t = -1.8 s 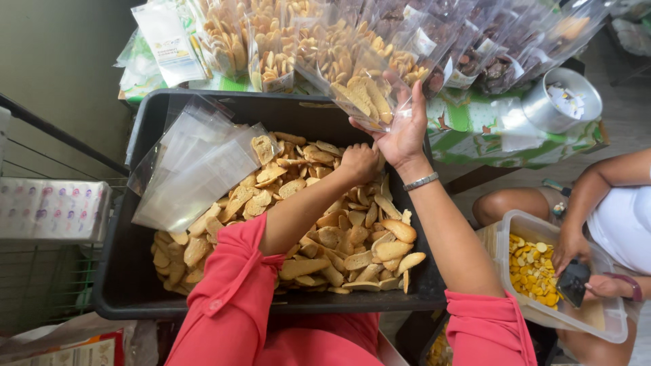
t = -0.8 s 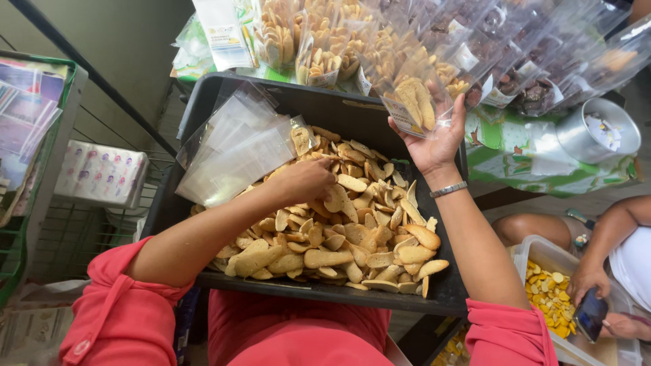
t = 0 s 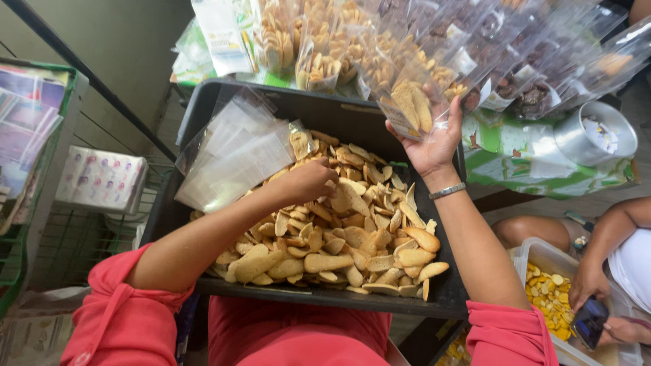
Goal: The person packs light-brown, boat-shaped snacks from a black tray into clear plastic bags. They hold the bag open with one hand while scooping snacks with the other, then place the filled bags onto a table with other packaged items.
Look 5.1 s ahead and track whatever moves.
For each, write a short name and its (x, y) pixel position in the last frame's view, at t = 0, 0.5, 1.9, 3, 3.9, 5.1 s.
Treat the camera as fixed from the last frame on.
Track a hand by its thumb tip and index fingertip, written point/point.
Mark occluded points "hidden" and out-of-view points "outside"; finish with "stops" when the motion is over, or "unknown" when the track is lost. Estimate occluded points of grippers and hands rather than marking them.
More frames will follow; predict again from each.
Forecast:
clear plastic bag of snacks: (409, 91) (403, 90) (399, 97) stops
left hand: (334, 197)/(337, 185) (333, 199)/(331, 184) (341, 197)/(340, 186) (340, 198)/(340, 187) (327, 221)/(348, 211) (337, 221)/(332, 213)
right hand: (461, 99)/(428, 87) (456, 97)/(423, 89) (454, 99)/(420, 91) stops

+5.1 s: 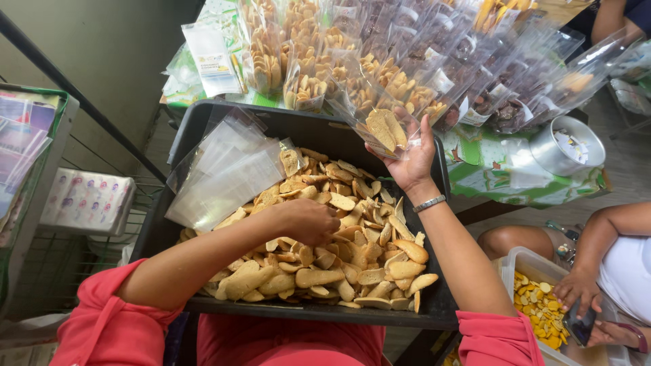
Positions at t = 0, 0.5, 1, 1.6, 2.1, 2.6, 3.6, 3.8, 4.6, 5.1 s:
left hand: (328, 236)/(323, 228) (324, 223)/(333, 210) (321, 220)/(320, 211) (318, 240)/(324, 203) (317, 203)/(328, 194) (306, 207)/(306, 202) (294, 217)/(309, 197) (296, 221)/(308, 198) (294, 217)/(309, 202) (289, 222)/(310, 205)

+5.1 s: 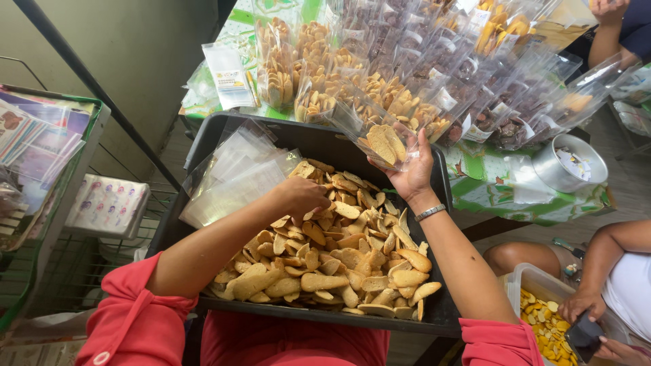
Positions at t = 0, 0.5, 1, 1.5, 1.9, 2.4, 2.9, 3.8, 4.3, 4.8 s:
clear plastic bag of snacks: (376, 131) (379, 132) (382, 129) (393, 129) (391, 130) (388, 130) (386, 131) (384, 124) (378, 138) (345, 154)
small handful of light-brown oval snacks: hidden hidden hidden hidden (349, 219) (343, 266) (341, 291) (381, 262) (306, 147) (299, 143)
left hand: (296, 227)/(317, 212) (297, 221)/(315, 205) (316, 219)/(323, 208) (330, 222)/(346, 209) (330, 223)/(352, 207) (331, 276)/(328, 261) (327, 311)/(336, 285) (385, 276)/(392, 260) (295, 151)/(309, 132) (298, 146)/(305, 128)
right hand: (426, 130)/(395, 126) (428, 128)/(398, 124) (431, 129)/(400, 122) (444, 133)/(412, 124) (441, 133)/(408, 125) (438, 133)/(406, 125) (436, 132)/(403, 124) (436, 126)/(404, 118) (432, 128)/(400, 121) (399, 137)/(369, 136)

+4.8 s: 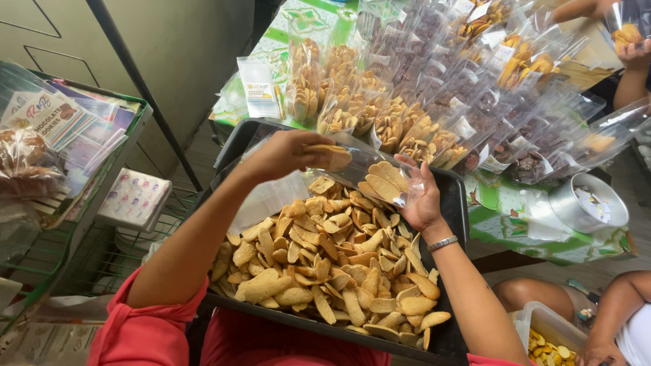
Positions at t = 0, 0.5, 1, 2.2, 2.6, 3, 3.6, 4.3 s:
clear plastic bag of snacks: (370, 172) (359, 196) (362, 201) (359, 199) (414, 159) (404, 161) (402, 158) (401, 157)
small handful of light-brown oval snacks: (328, 157) (343, 190) (369, 201) (377, 198) (438, 171) (429, 174) (427, 171) (426, 168)
left hand: (327, 159)/(335, 143) (339, 198)/(352, 178) (357, 215)/(375, 198) (337, 208)/(338, 204) (390, 276)/(389, 243) (432, 348)/(437, 278) (427, 341)/(444, 276) (418, 338)/(439, 283)
right hand: (427, 161)/(396, 157) (407, 173)/(374, 169) (408, 180)/(375, 172) (405, 184)/(378, 174) (474, 166)/(452, 150) (463, 167)/(440, 155) (460, 164)/(438, 151) (460, 162)/(438, 149)

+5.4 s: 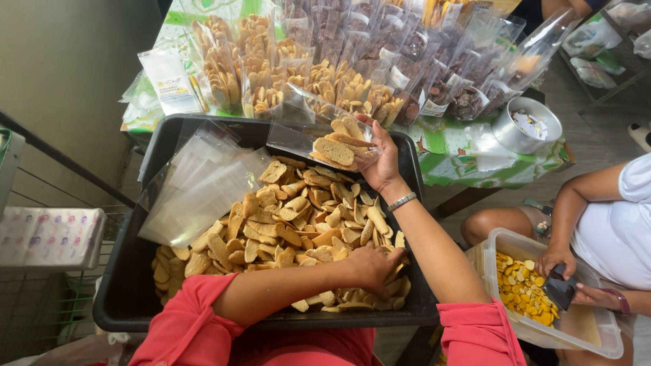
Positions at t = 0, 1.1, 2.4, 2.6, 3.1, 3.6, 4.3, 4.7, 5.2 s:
clear plastic bag of snacks: (324, 135) (324, 133) (312, 137) stops
stack of light-brown oval snacks: (395, 264) (381, 262) (277, 211) (276, 217) (295, 230) (287, 224) (286, 216) (287, 215) (306, 229)
left hand: (388, 304)/(402, 249) (363, 295)/(399, 248) (275, 209)/(275, 199) (281, 196)/(266, 199) (298, 255)/(291, 233) (282, 238)/(281, 211) (281, 230)/(275, 207) (283, 233)/(275, 206) (310, 242)/(306, 214)
right hand: (378, 123)/(357, 118) (379, 122)/(358, 115) (366, 126)/(346, 120) stops

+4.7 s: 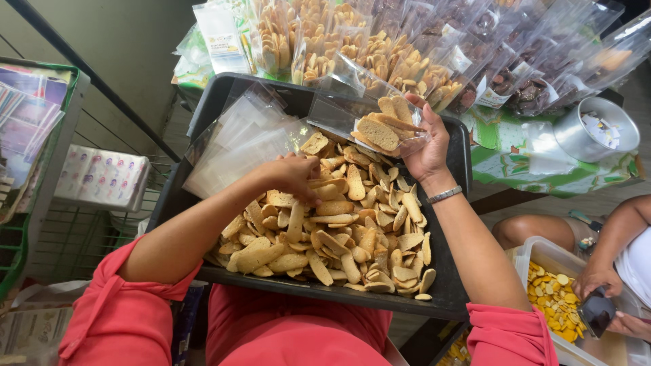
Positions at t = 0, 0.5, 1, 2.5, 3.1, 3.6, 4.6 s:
clear plastic bag of snacks: (366, 114) (367, 114) (368, 113) (366, 118) (371, 117) (368, 119) (356, 147)
stack of light-brown oval snacks: (325, 189) (344, 206) (344, 206) (311, 108) (308, 94) (322, 110) (344, 144)
left hand: (320, 207)/(315, 178) (347, 220)/(345, 191) (348, 223)/(347, 193) (311, 128)/(313, 92) (301, 111)/(300, 79) (313, 120)/(312, 98) (332, 152)/(338, 137)
right hand: (429, 107)/(409, 96) (430, 106)/(408, 96) (430, 107)/(410, 96) (426, 107)/(404, 99) (432, 102)/(400, 100) (437, 102)/(401, 96) (412, 114)/(379, 110)

